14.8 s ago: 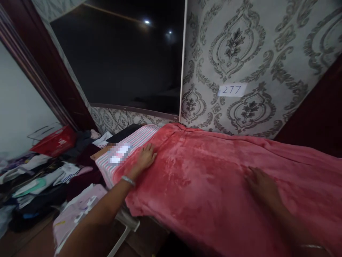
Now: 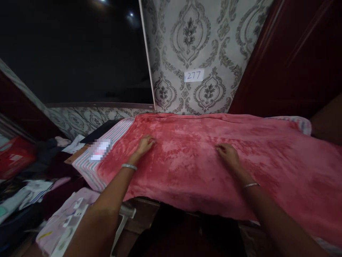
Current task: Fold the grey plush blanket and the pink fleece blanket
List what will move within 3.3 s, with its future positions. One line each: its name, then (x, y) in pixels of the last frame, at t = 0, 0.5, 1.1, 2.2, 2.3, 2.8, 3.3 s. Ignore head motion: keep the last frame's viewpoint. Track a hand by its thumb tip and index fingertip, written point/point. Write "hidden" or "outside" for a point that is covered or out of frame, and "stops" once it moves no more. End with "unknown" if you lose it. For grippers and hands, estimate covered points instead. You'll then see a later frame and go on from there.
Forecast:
pink fleece blanket: (219, 161) (214, 165) (209, 164) (204, 153) (203, 154) (202, 155) (205, 158)
left hand: (153, 141)/(155, 141) (164, 140)/(165, 141) (162, 134)/(162, 136) (168, 139)/(167, 143) (166, 139)/(166, 142) (138, 141)/(143, 138) (136, 138)/(138, 142)
right hand: (218, 148)/(215, 148) (207, 144)/(206, 144) (213, 138)/(210, 140) (211, 143)/(212, 149) stops

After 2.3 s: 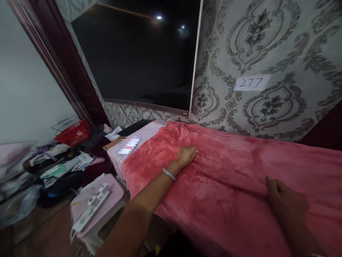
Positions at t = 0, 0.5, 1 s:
pink fleece blanket: (247, 187) (246, 189) (251, 196)
left hand: (196, 151)/(195, 154) (165, 145)/(170, 143) (163, 141)/(165, 146)

